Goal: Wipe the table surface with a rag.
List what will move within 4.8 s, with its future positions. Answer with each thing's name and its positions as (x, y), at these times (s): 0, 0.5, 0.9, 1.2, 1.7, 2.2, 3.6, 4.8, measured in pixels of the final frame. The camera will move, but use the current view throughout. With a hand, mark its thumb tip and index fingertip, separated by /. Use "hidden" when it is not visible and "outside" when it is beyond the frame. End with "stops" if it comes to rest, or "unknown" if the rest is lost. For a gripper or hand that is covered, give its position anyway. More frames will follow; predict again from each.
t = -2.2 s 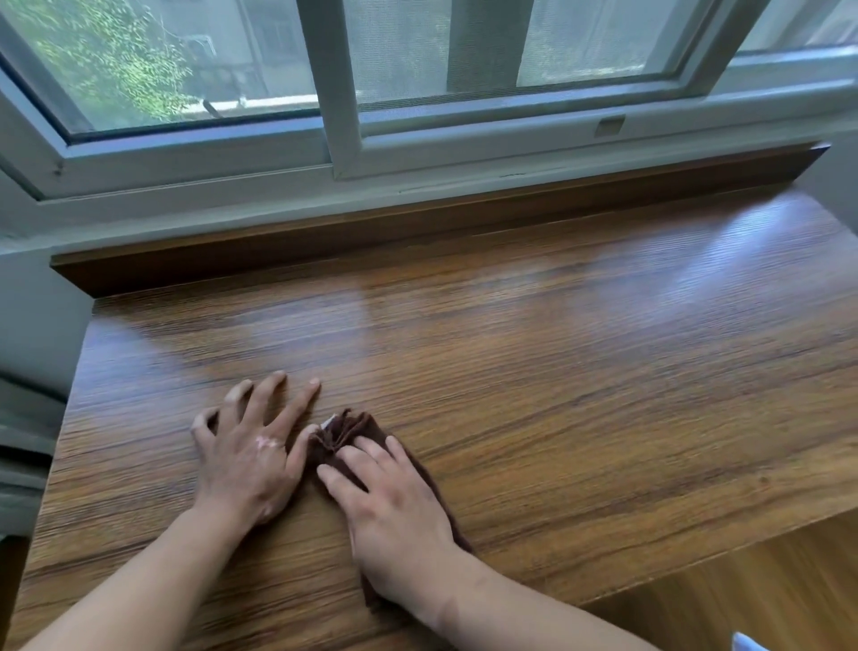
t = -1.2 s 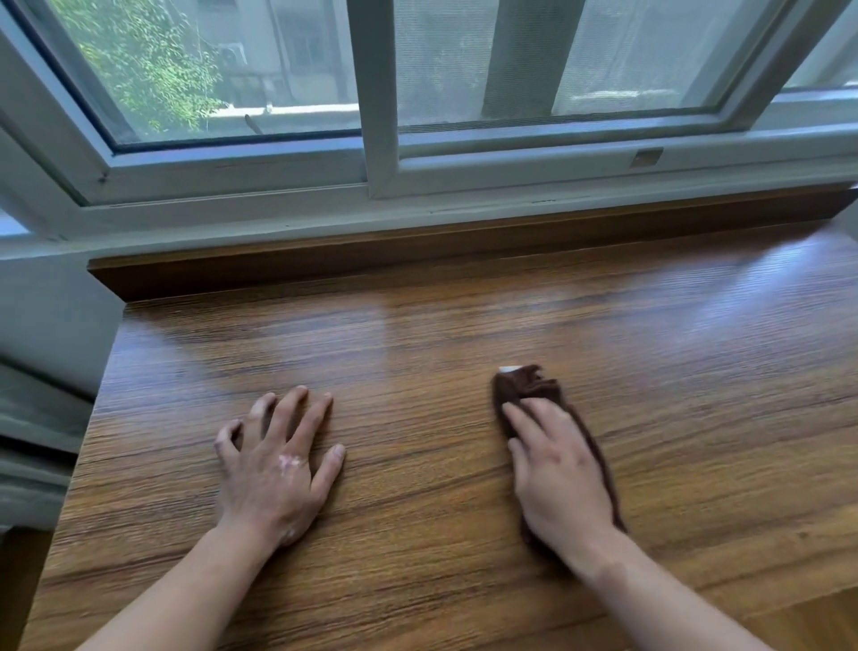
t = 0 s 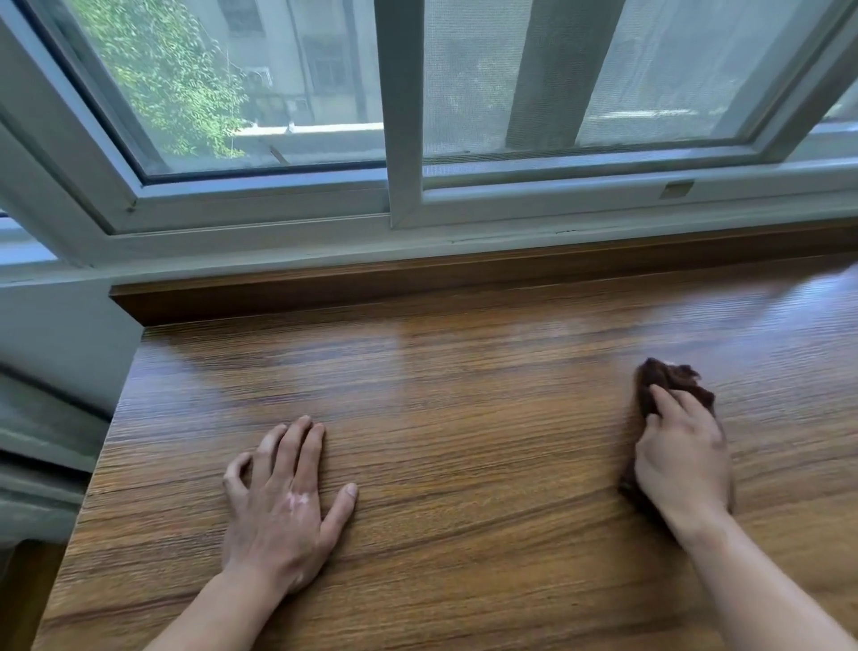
dark brown rag: (674, 436) (373, 393) (416, 347) (543, 333) (672, 326) (548, 425) (599, 396) (781, 306)
left hand: (348, 486)/(315, 441) (351, 476)/(323, 431) (359, 460)/(334, 414) (379, 440)/(354, 397) (453, 439)/(418, 377) (451, 418)/(426, 369) (514, 375)/(487, 341) (591, 357)/(556, 319)
right hand: (657, 424)/(659, 401) (341, 400)/(328, 377) (408, 333)/(391, 305) (534, 314)/(521, 290) (643, 307)/(647, 296) (486, 428)/(497, 393) (562, 394)/(548, 368) (777, 292)/(766, 279)

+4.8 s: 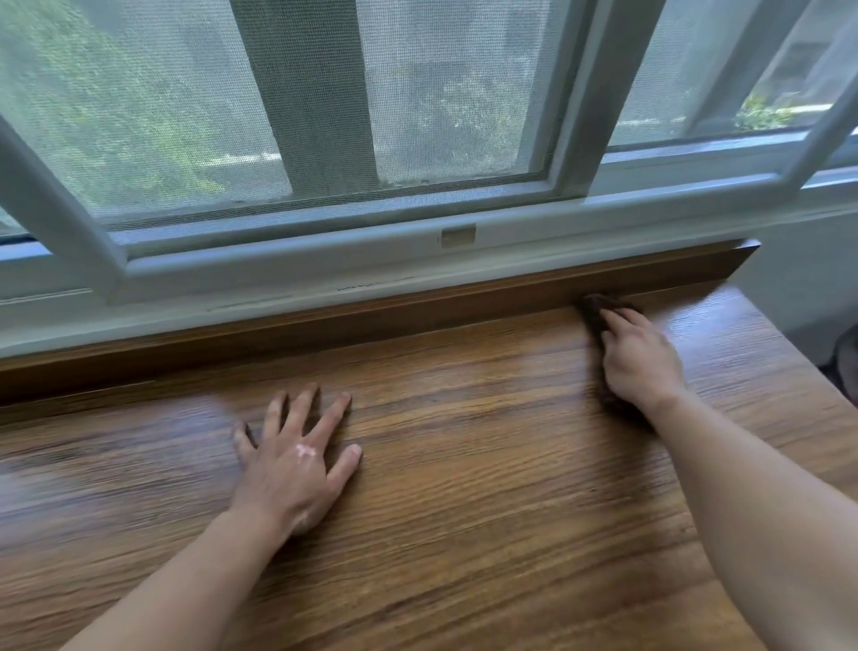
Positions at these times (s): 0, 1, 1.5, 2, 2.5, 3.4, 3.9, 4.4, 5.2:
dark brown rag: (619, 352) (446, 495) (671, 507) outside outside outside outside (792, 536) (499, 438)
left hand: (357, 444)/(344, 390) (321, 473)/(329, 418) (309, 531)/(315, 460) (306, 534)/(320, 469) (297, 551)/(318, 483) (318, 609)/(330, 515) (404, 576)/(398, 481) (447, 485)/(423, 425) (432, 432)/(394, 388)
right hand: (610, 336)/(606, 320) (432, 502)/(421, 456) (662, 500)/(652, 463) outside outside/(646, 603) outside outside (761, 529)/(762, 492) (453, 435)/(440, 396)

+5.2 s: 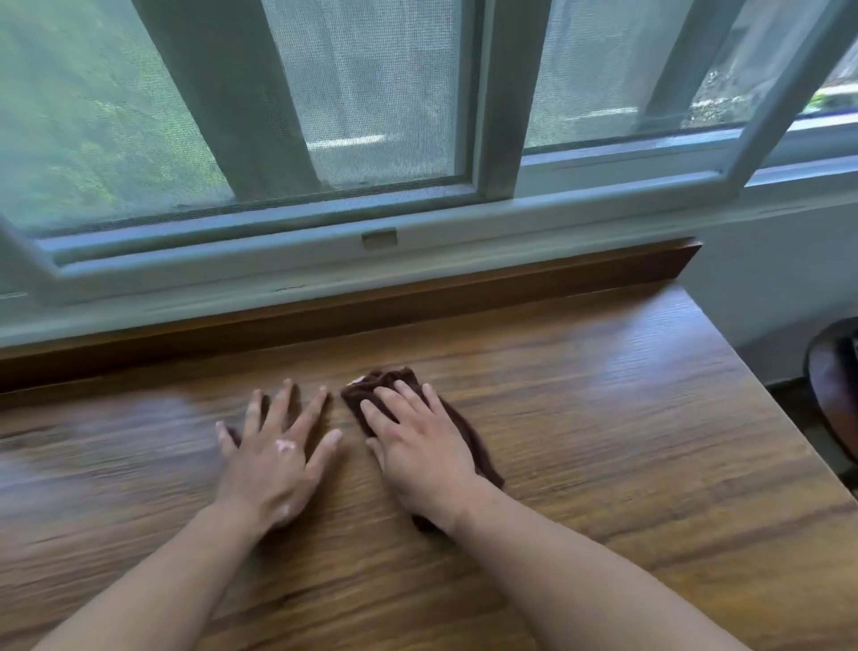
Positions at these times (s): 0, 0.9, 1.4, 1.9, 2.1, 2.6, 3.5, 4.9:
dark brown rag: (418, 436) (614, 344) (590, 380) (464, 507) (488, 480) (676, 459) (453, 646) outside
left hand: (339, 430)/(323, 387) (387, 411)/(375, 366) (412, 438)/(404, 388) (384, 461)/(387, 406) (397, 460)/(393, 403) (390, 501)/(390, 433) (378, 551)/(393, 478) (413, 562)/(424, 496)
right hand: (370, 434)/(365, 396) (600, 322)/(600, 301) (513, 378)/(549, 339) (392, 551)/(409, 475) (444, 507)/(451, 450) (631, 452)/(656, 406) outside/(407, 588) outside

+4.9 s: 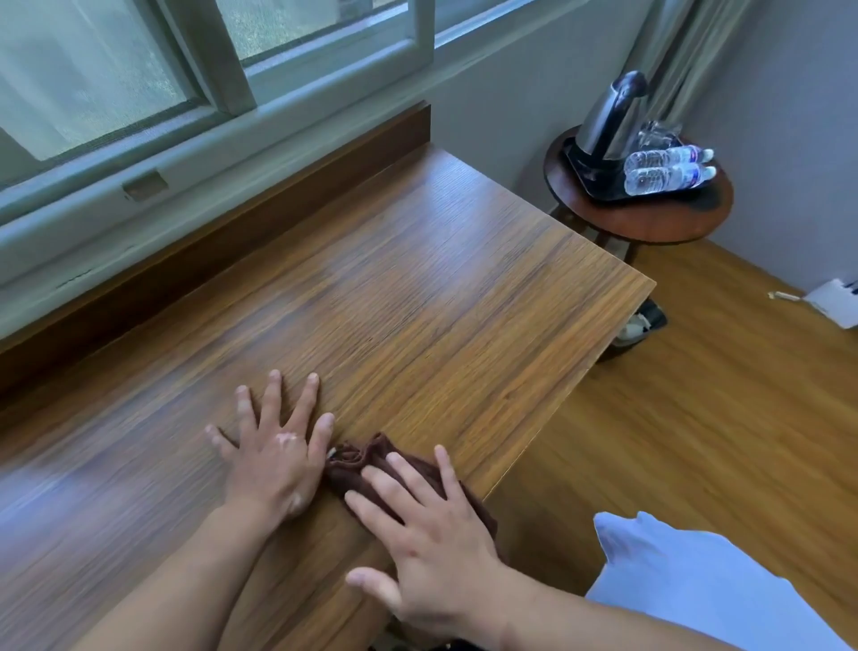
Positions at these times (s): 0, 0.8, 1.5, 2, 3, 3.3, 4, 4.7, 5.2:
dark brown rag: (406, 503) (592, 280) (412, 325) (327, 279) (452, 162) (433, 219) (495, 200) (421, 361) (530, 242)
left hand: (323, 414)/(312, 374) (362, 324)/(333, 305) (312, 297)/(279, 289) (279, 282)/(239, 281) (353, 271)/(317, 261) (349, 275)/(316, 263) (343, 282)/(315, 268) (339, 293)/(311, 273) (347, 295)/(318, 272)
right hand: (351, 579)/(353, 497) (570, 288)/(564, 265) (378, 371)/(358, 331) (283, 292)/(269, 264) (422, 161)/(434, 145) (389, 241)/(395, 211) (468, 199)/(473, 185) (382, 419)/(374, 368) (502, 239)/(504, 224)

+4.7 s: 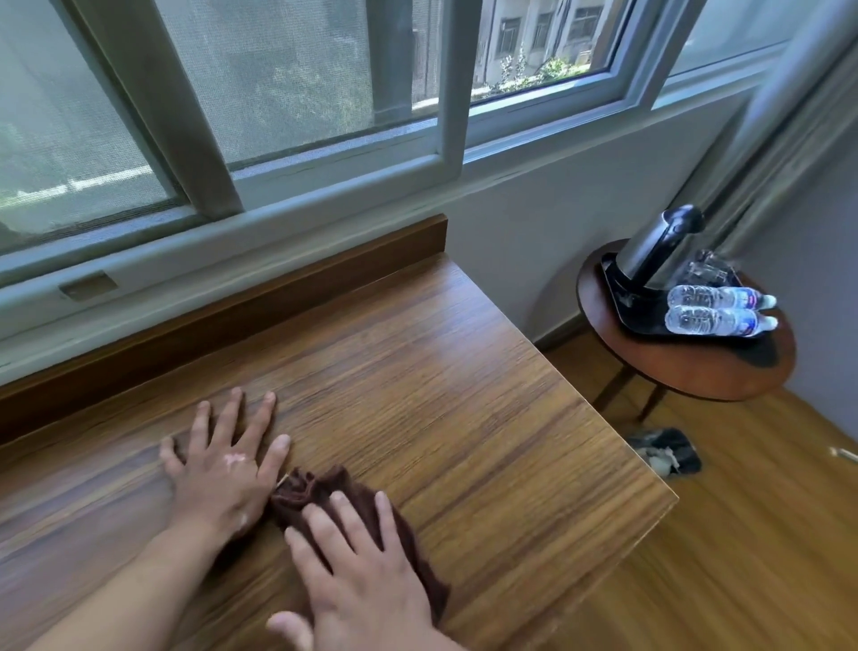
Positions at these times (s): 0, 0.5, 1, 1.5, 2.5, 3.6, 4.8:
dark brown rag: (355, 544) (524, 411) (497, 470) (439, 555) (509, 583) outside (33, 614)
left hand: (279, 435)/(265, 393) (288, 439)/(272, 394) (289, 470)/(276, 419) (296, 479)/(285, 425) (266, 532)/(275, 471) outside outside
right hand: (276, 634)/(296, 541) (488, 407)/(501, 375) (436, 486)/(463, 433) (391, 588)/(410, 526) (457, 600)/(474, 520) outside (146, 464)/(89, 480)

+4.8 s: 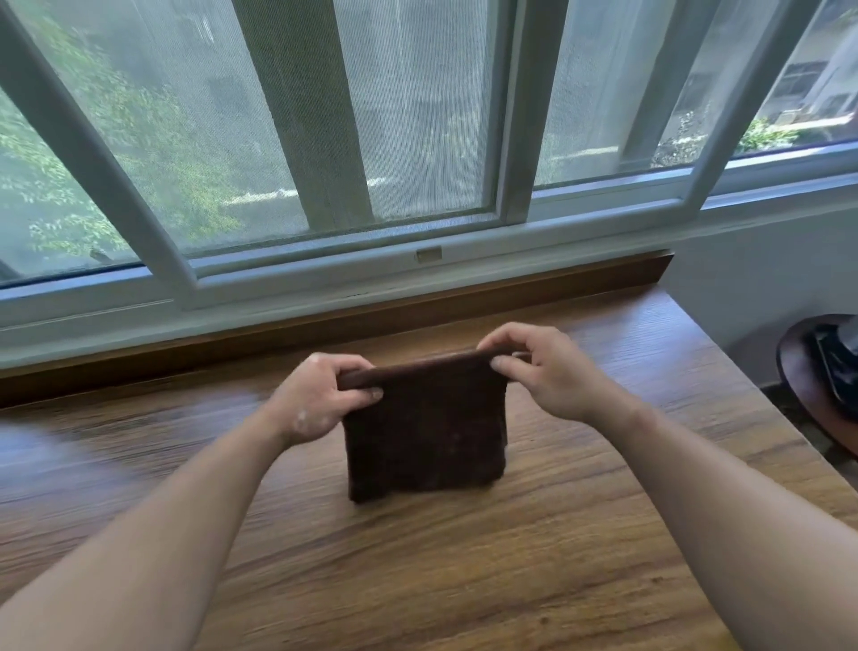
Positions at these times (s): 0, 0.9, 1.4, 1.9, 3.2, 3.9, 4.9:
dark brown rag: (426, 427) (421, 489) (425, 471) (389, 482) (180, 390) (210, 385) (237, 389)
left hand: (376, 395)/(380, 393) (366, 501)/(372, 500) (385, 464)/(372, 425) (385, 553)/(372, 488) (210, 436)/(224, 387) (249, 426)/(251, 380) (383, 418)/(383, 354)
right hand: (494, 363)/(479, 358) (498, 479)/(481, 475) (466, 456)/(458, 424) (394, 540)/(403, 476) (224, 413)/(238, 376) (257, 392)/(282, 356) (442, 422)/(478, 361)

